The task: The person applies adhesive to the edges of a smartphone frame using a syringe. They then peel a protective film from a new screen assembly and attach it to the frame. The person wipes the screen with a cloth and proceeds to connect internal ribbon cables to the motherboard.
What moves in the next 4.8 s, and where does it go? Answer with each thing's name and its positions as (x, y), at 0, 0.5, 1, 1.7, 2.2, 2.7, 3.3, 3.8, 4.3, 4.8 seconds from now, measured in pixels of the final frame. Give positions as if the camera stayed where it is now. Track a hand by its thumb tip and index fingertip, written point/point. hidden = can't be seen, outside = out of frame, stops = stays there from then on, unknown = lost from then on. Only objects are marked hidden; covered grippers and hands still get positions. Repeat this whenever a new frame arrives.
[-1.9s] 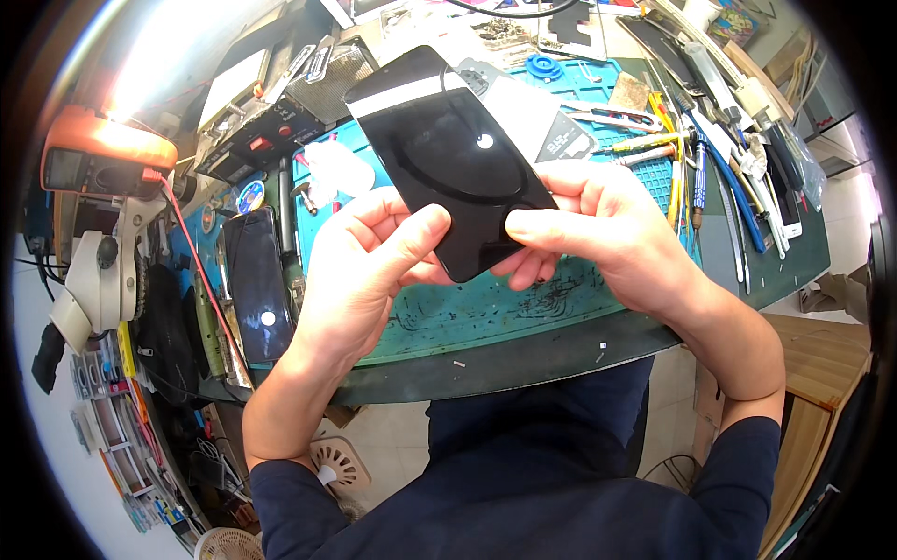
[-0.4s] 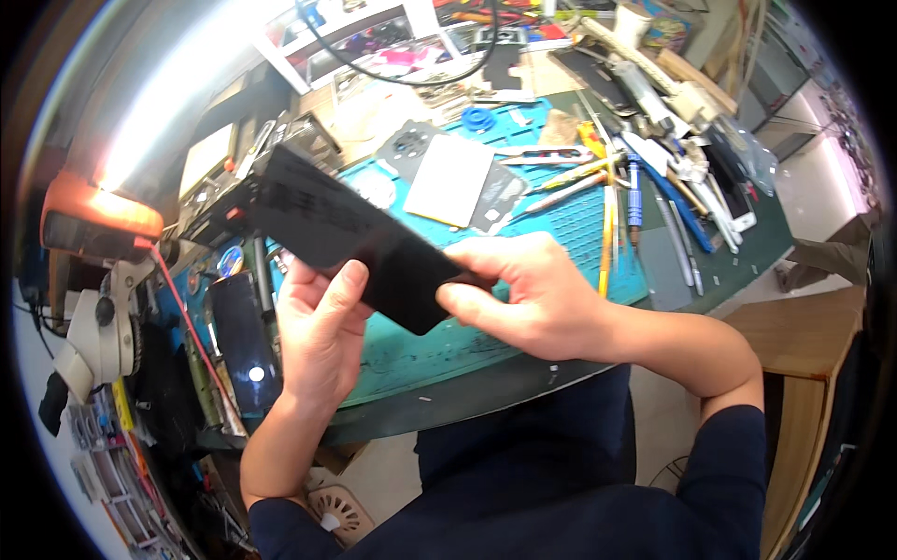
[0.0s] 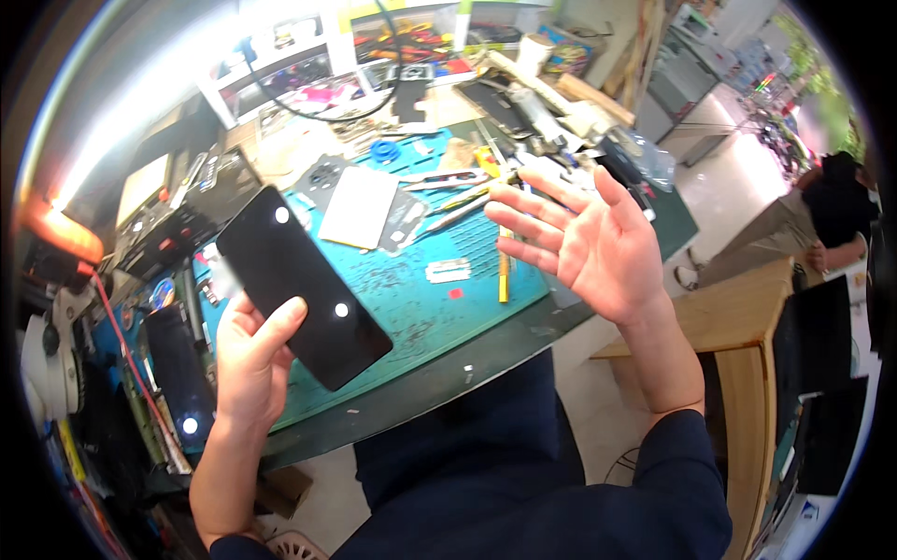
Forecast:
black smartphone: (301, 287) (319, 306) (314, 303) (283, 277) (297, 278) (287, 282) (325, 303) (322, 341) (322, 342) (327, 364)
crumpled white cleaning cloth: hidden (586, 162) (559, 209) (473, 340) (435, 382) (419, 344) (413, 303) (408, 258) stops
left hand: (293, 305)/(287, 268) (316, 327)/(311, 290) (312, 320)/(310, 286) (290, 299)/(288, 266) (299, 300)/(299, 271) (297, 309)/(294, 270) (326, 334)/(310, 288) (317, 336)/(289, 285) (315, 334)/(295, 299) (306, 350)/(290, 298)
right hand: (608, 161)/(525, 169) (601, 169)/(590, 127) (571, 205)/(551, 176) (497, 345)/(477, 338) (469, 382)/(454, 373) (453, 325)/(428, 322) (349, 313)/(342, 293) (348, 345)/(336, 334) (350, 347)/(338, 334) (352, 371)/(346, 367)

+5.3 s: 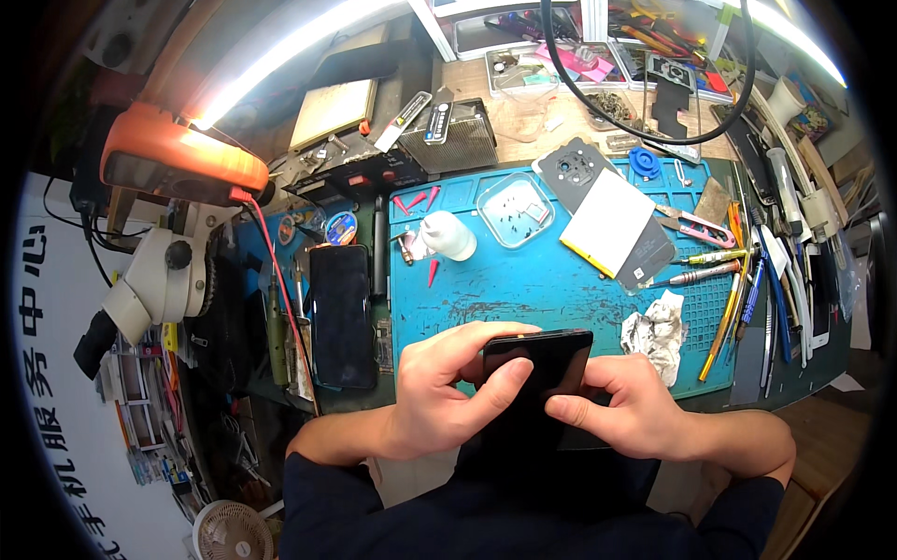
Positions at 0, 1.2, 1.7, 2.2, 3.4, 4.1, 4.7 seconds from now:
black smartphone: (530, 396) (528, 389) (534, 364) (555, 300) (532, 293) stops
left hand: (521, 366)/(527, 330) (517, 361)/(519, 310) (536, 361)/(536, 299) (531, 347)/(543, 308) (529, 353)/(532, 318) (532, 348)/(537, 324) (539, 356)/(542, 323)
right hand: (552, 407)/(549, 396) (552, 397)/(586, 408) (559, 359)/(566, 385) (595, 259)/(586, 277) (567, 352)/(553, 343) (570, 348)/(555, 339) (560, 356)/(554, 328)

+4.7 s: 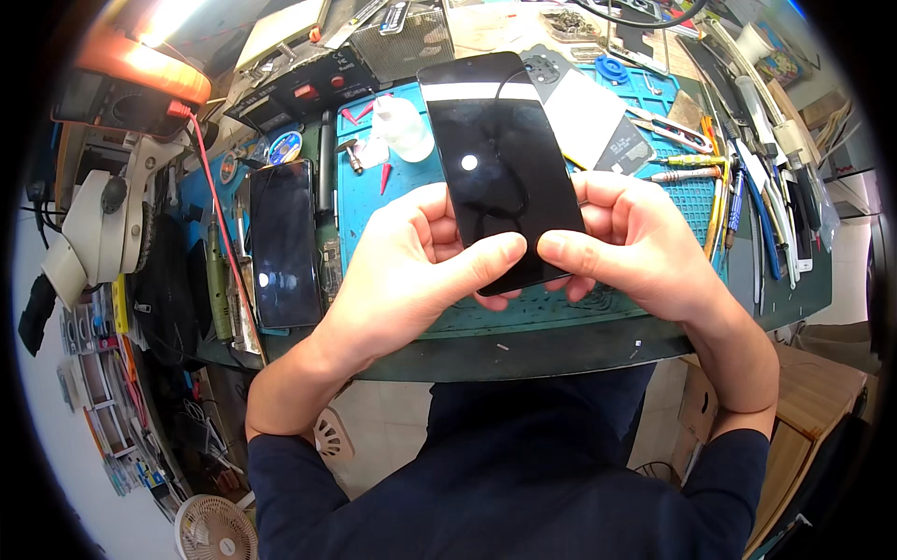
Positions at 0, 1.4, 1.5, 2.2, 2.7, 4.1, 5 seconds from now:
black smartphone: (500, 171) (515, 274) (516, 275) (534, 308) (531, 307) (501, 262) (459, 204)
crumpled white cleaning cloth: hidden (607, 224) (606, 223) (591, 229) (566, 228) (535, 221) (537, 350)
left hand: (522, 241)/(518, 214) (537, 295)/(533, 224) (540, 300)/(535, 225) (539, 345)/(551, 272) (534, 346)/(554, 264) (514, 268)/(519, 214) (453, 186)/(439, 142)
right hand: (547, 243)/(531, 223) (643, 231)/(655, 222) (647, 231)/(658, 223) (641, 233)/(635, 219) (651, 242)/(624, 236) (595, 257)/(579, 233) (604, 363)/(584, 334)

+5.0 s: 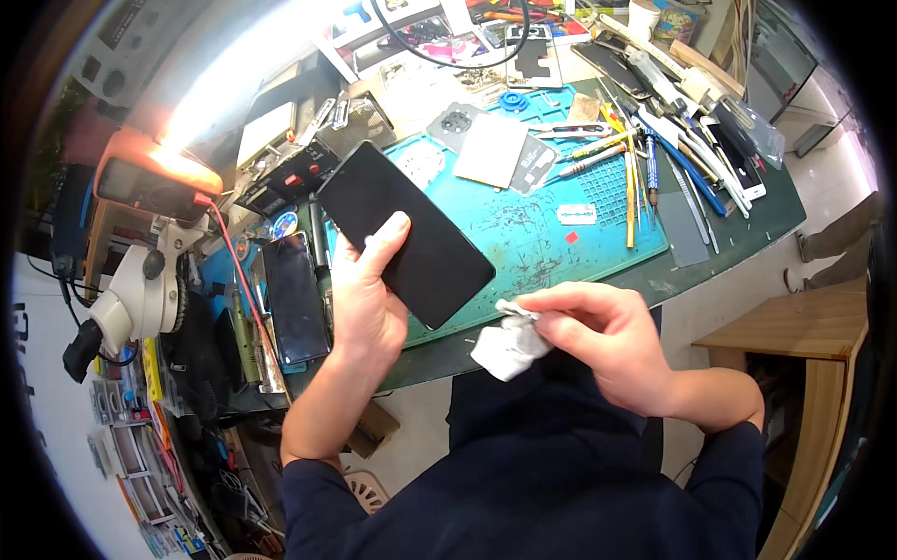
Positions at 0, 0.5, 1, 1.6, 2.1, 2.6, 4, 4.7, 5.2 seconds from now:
black smartphone: (406, 234) (410, 242) (472, 393) (477, 376) (482, 372) (467, 361) (455, 321) (433, 272) (425, 259)
crumpled white cleaning cloth: (509, 343) (476, 269) (512, 370) (528, 280) (487, 293) (525, 308) (486, 301) (507, 367) (544, 300)
left hand: (397, 221)/(385, 196) (345, 309)/(371, 227) (482, 371)/(508, 313) (479, 361)/(496, 325) (478, 352)/(499, 317) (460, 331)/(477, 296) (428, 277)/(441, 253) (386, 240)/(394, 222) (396, 262)/(389, 236)
right hand: (543, 324)/(518, 304) (509, 254)/(487, 232) (528, 342)/(501, 336) (557, 272)/(527, 265) (526, 294)/(499, 293) (561, 301)/(535, 302) (523, 321)/(500, 308) (534, 369)/(514, 364) (571, 292)/(566, 273)

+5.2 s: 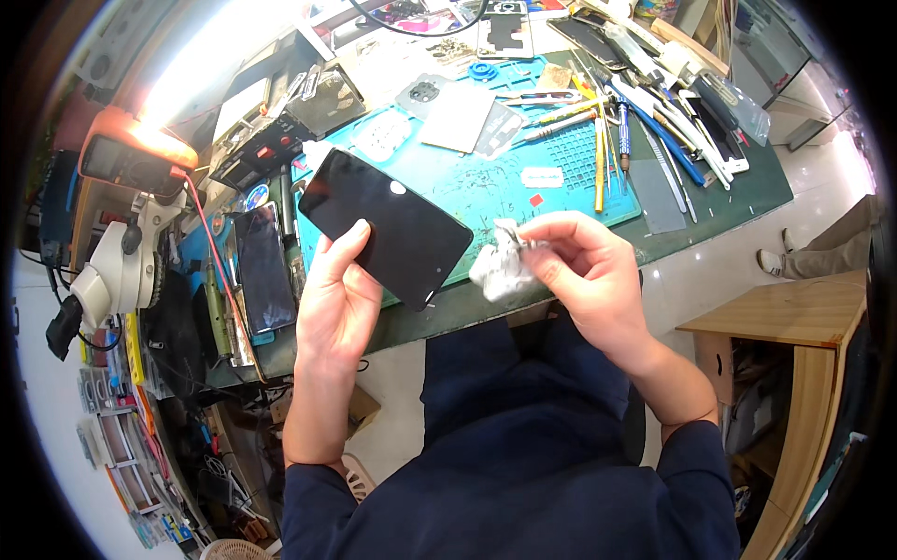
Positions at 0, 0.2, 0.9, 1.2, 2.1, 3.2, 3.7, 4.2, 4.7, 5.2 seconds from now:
black smartphone: (385, 227) (384, 228) (394, 236) (396, 238) (400, 230) (380, 232) (377, 238) (389, 235) (423, 233) (438, 223)
crumpled white cleaning cloth: (503, 263) (521, 236) (487, 205) (473, 204) (457, 324) (434, 263) (457, 236) (458, 213) (491, 219) (506, 203)
left hand: (356, 229)/(351, 204) (350, 231)/(348, 208) (356, 239)/(374, 218) (363, 235)/(380, 215) (366, 233)/(371, 218) (372, 250)/(352, 219) (336, 266)/(354, 246) (361, 271)/(376, 266) (361, 311)/(389, 278) (350, 170)/(325, 142)
right hand: (532, 255)/(525, 235) (549, 234)/(535, 225) (510, 229)/(509, 206) (499, 241)/(486, 214) (494, 329)/(474, 311) (459, 260)/(441, 244) (473, 220)/(459, 218) (480, 198)/(465, 190) (501, 210)/(500, 208) (525, 194)/(519, 190)

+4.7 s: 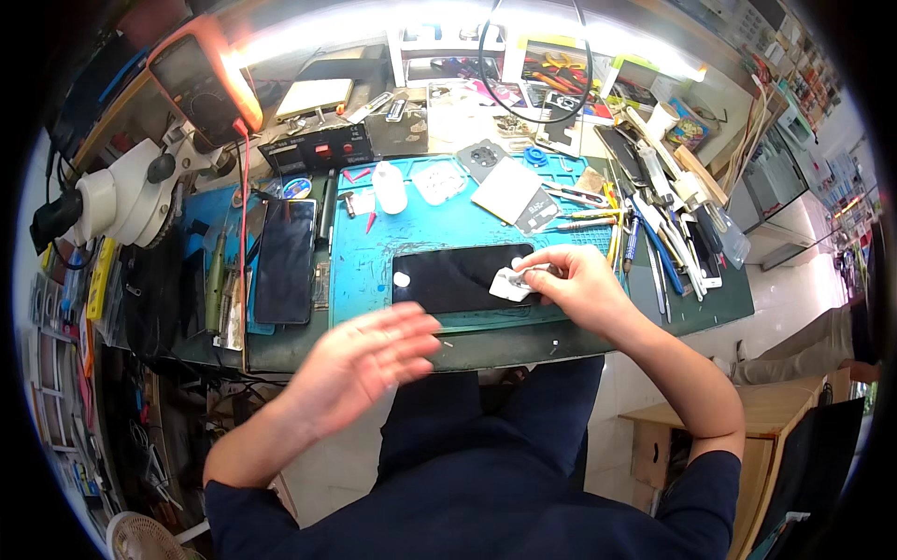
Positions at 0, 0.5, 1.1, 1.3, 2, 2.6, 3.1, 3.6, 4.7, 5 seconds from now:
black smartphone: (464, 279) (482, 274) stops
crumpled white cleaning cloth: (513, 283) (534, 274) (524, 312) (524, 311) (534, 302) (542, 251) (467, 245) (403, 259) (399, 259) (446, 306)
small translucent white squeeze bottle: (390, 188) (389, 185) (480, 292) (486, 295) (450, 251) (407, 208) stops
left hand: (395, 331)/(417, 309) (401, 199)/(387, 164) (451, 293)/(490, 267) (457, 298)/(494, 271) (444, 270)/(454, 227) (398, 251)/(381, 198) (420, 309)/(394, 245) (378, 301)/(356, 246) (356, 298)/(332, 251) (360, 301)/(332, 251)
right hand: (526, 279)/(521, 276) (554, 271)/(547, 266) (545, 316)/(527, 301) (545, 317)/(527, 299) (561, 306)/(544, 287) (563, 277)/(546, 252) (466, 311)/(467, 256) (408, 358)/(412, 266) (418, 366)/(412, 264) (458, 406)/(456, 307)

